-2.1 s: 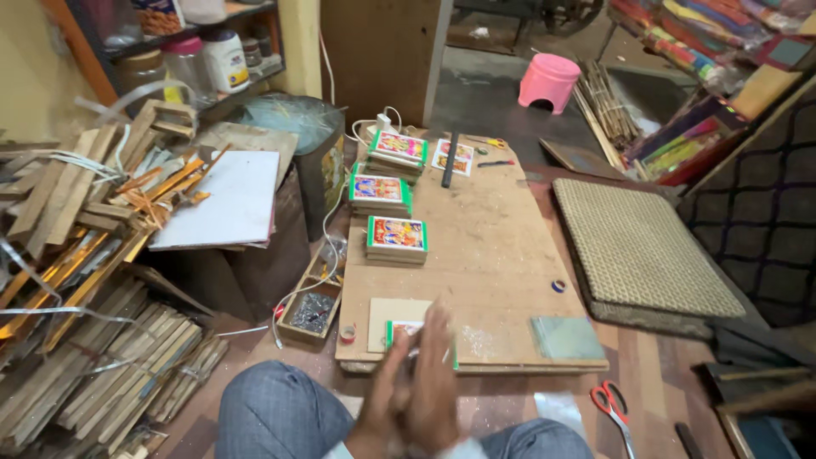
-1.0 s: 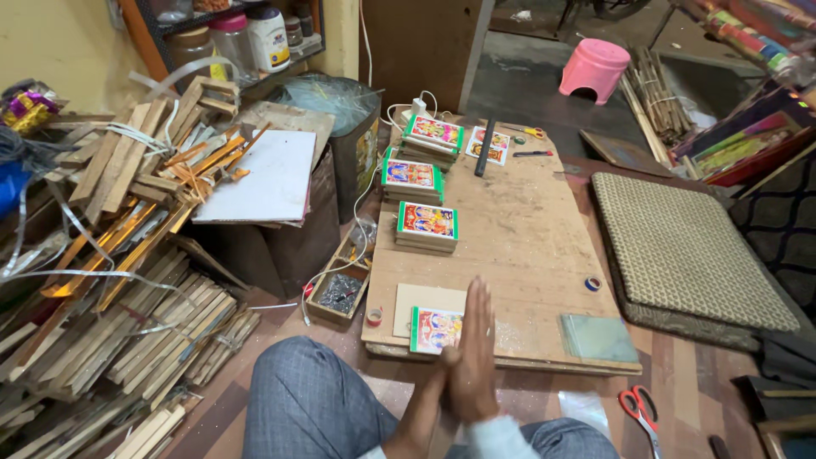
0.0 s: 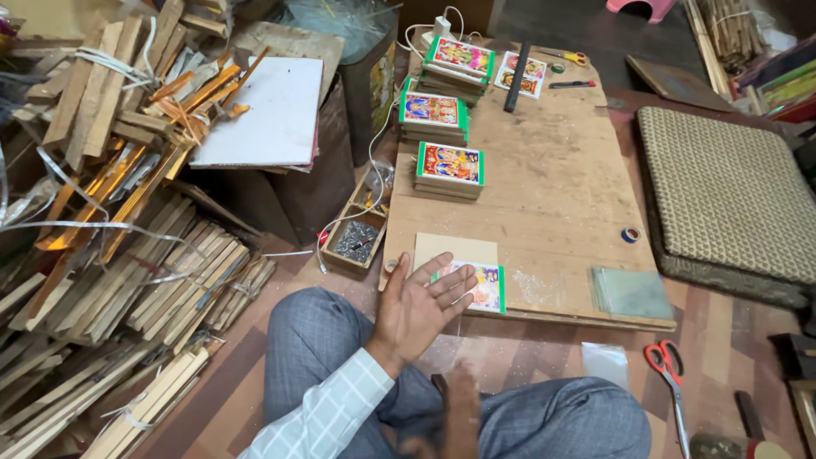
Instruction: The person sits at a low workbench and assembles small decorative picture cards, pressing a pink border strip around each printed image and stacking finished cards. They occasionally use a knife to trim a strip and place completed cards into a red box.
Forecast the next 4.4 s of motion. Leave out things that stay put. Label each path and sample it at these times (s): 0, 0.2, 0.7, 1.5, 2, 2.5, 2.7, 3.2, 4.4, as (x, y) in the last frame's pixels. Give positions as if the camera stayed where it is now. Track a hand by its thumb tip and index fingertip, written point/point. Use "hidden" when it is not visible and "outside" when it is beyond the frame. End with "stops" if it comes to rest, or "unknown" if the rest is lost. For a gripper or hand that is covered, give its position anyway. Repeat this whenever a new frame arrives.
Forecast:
green-edged deity picture card: (474, 288) (474, 288) (474, 288) (461, 278) stops
pink-red tape roll: (390, 266) (390, 266) (390, 266) (390, 266) (390, 266) (390, 266) (390, 266) (390, 266) (448, 326)
left hand: (402, 256)/(451, 258) (418, 266)/(468, 269) (434, 310)/(418, 281) (436, 313)/(439, 298) (434, 309)/(436, 300) (430, 308)/(435, 299) (426, 307)/(433, 296) (408, 296)/(403, 282) (451, 343)/(442, 335)
right hand: (396, 432)/(452, 368) (491, 362)/(479, 349) (498, 318)/(499, 318) (500, 323)/(504, 303) (496, 323)/(500, 309) (492, 314)/(498, 302) (491, 311)/(495, 300) (487, 310)/(500, 290) (468, 332)/(466, 329)

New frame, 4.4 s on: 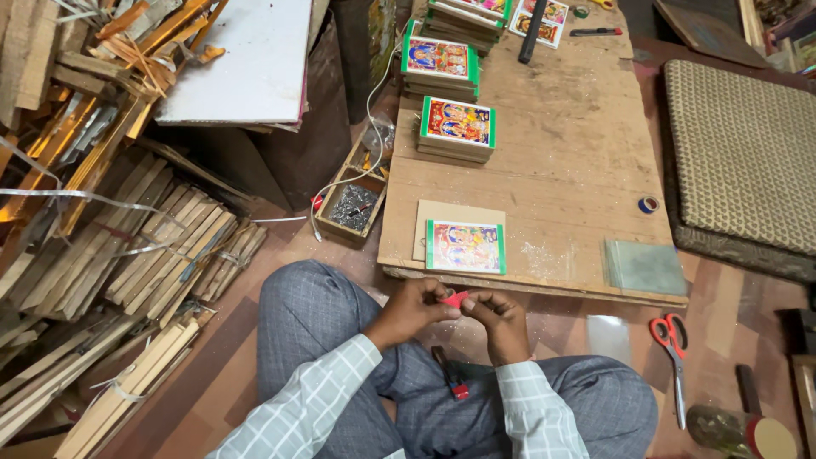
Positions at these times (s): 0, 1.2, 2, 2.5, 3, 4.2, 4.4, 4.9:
left hand: (452, 313)/(443, 305) (428, 282)/(423, 279) (428, 281)/(422, 283) (428, 278)/(422, 282) (429, 278)/(424, 277) (423, 271)/(424, 274) (423, 271)/(417, 269) (450, 279)/(452, 251)
right hand: (470, 302)/(468, 298) (506, 295)/(509, 296) (507, 290)/(510, 295) (507, 289)/(508, 293) (510, 287)/(512, 281) (485, 300)/(487, 275) (483, 299)/(485, 276) (481, 279)/(488, 278)

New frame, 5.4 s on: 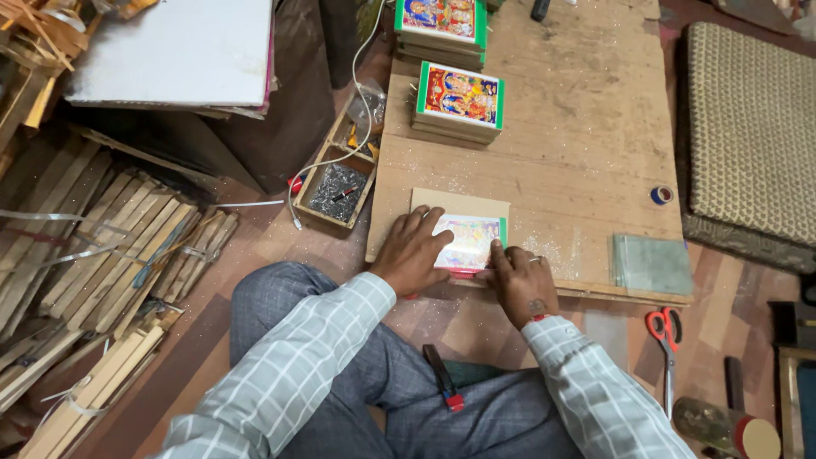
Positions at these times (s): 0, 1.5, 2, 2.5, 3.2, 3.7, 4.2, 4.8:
green-edged deity picture card: (469, 242) (487, 263) (474, 261) (462, 236) (456, 243) (460, 245) (476, 255) (473, 249)
left hand: (445, 275)/(449, 240) (471, 304)/(454, 266) (466, 257)/(452, 210) (451, 222)/(445, 217) (446, 216)/(444, 220) (448, 237)/(452, 217) (481, 257)/(500, 244) (501, 259)/(509, 251)
right hand: (483, 273)/(494, 245) (484, 292)/(485, 282) (493, 282)/(498, 273) (496, 244)/(501, 244) (481, 269)/(477, 242) (473, 240)/(468, 230) (505, 279)/(535, 257) (517, 278)/(533, 250)

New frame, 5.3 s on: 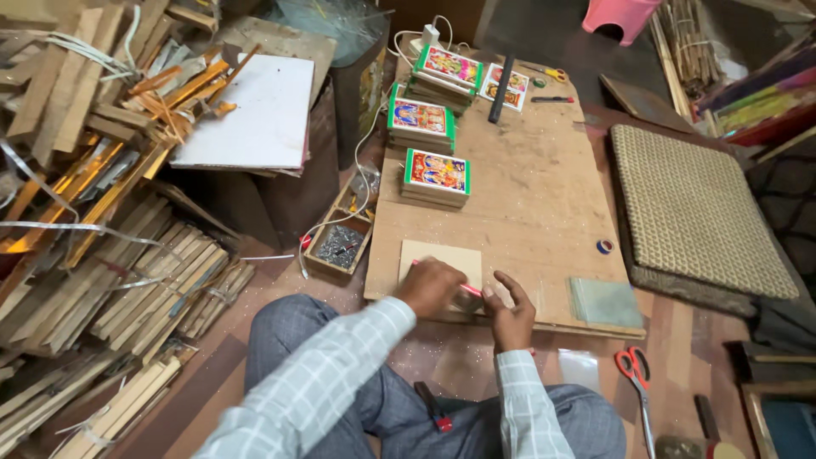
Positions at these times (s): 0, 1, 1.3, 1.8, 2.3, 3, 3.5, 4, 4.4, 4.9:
green-edged deity picture card: (462, 296) (452, 299) (448, 299) stops
pink-red tape roll: (480, 322) (459, 351) (451, 350) (445, 346) (440, 345) (446, 355) hidden hidden hidden hidden
left hand: (459, 289)/(462, 286) (451, 374)/(456, 354) (436, 387)/(447, 353) (443, 338)/(438, 341) (437, 334)/(433, 335) (450, 366)/(442, 350) (427, 355)/(427, 351) (413, 329)/(402, 320) (417, 330)/(415, 326) (419, 325)/(413, 325)
right hand: (487, 291)/(494, 274) (474, 325)/(470, 326) (469, 325)/(465, 324) (468, 324)/(465, 325) (463, 321)/(461, 322) (460, 322)/(457, 323) (457, 322)/(457, 328) (466, 320)/(462, 327) (463, 344)/(468, 336) (465, 337)/(468, 333)

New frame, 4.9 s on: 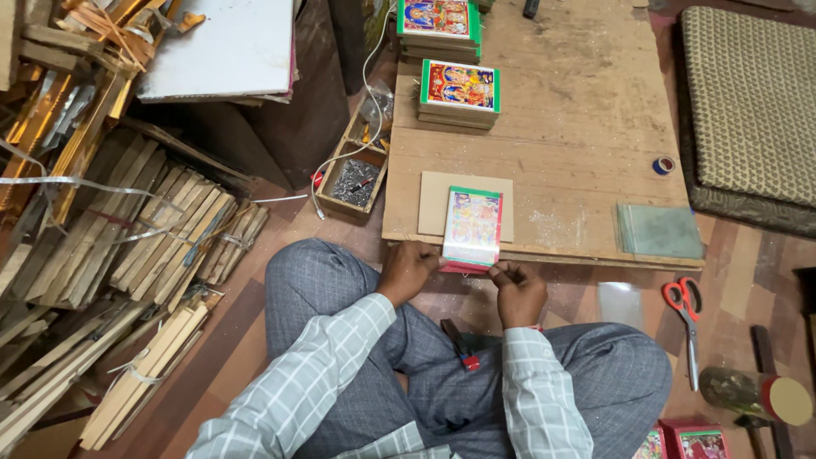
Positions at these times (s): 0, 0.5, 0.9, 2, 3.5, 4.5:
green-edged deity picture card: (472, 228) (471, 230) (472, 228) (496, 214) (491, 204) (493, 198)
left hand: (444, 259)/(438, 260) (444, 263)/(441, 268) (445, 266)/(446, 270) (500, 198)/(499, 195) (478, 181)/(479, 184) (483, 177)/(484, 184)
right hand: (495, 270)/(498, 265) (500, 262)/(502, 255) (455, 263)/(501, 252) (515, 211)/(518, 207) (518, 190)/(517, 194) (527, 201)/(519, 187)

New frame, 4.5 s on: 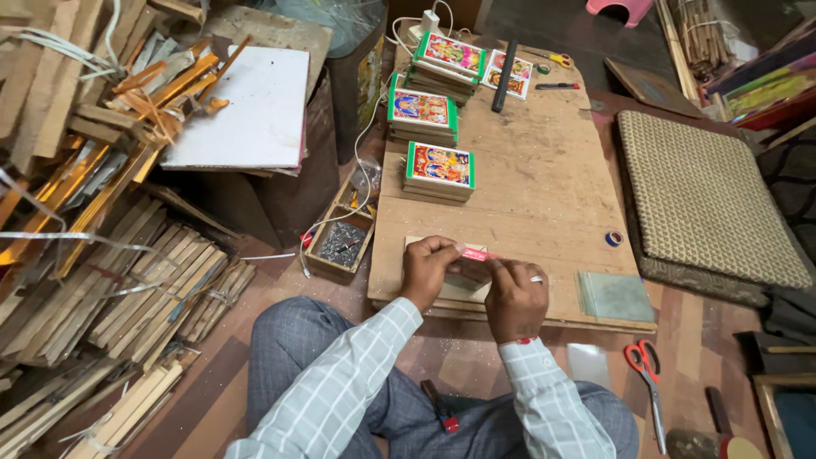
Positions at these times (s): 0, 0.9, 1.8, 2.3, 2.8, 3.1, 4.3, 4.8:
pink-red tape roll: hidden (510, 275) (511, 278) (511, 279) (512, 278) (513, 279) (500, 297) hidden
black utility knife with red end: (439, 405) (508, 332) (501, 307) (498, 294) (488, 300) (485, 297) (434, 405) (434, 405)
right hand: (500, 269)/(492, 256) (507, 363)/(508, 341) (499, 325)/(511, 306) (499, 315)/(510, 296) (487, 324)/(499, 301) (483, 318)/(495, 298) (494, 271)/(495, 276) (488, 284)/(489, 269)

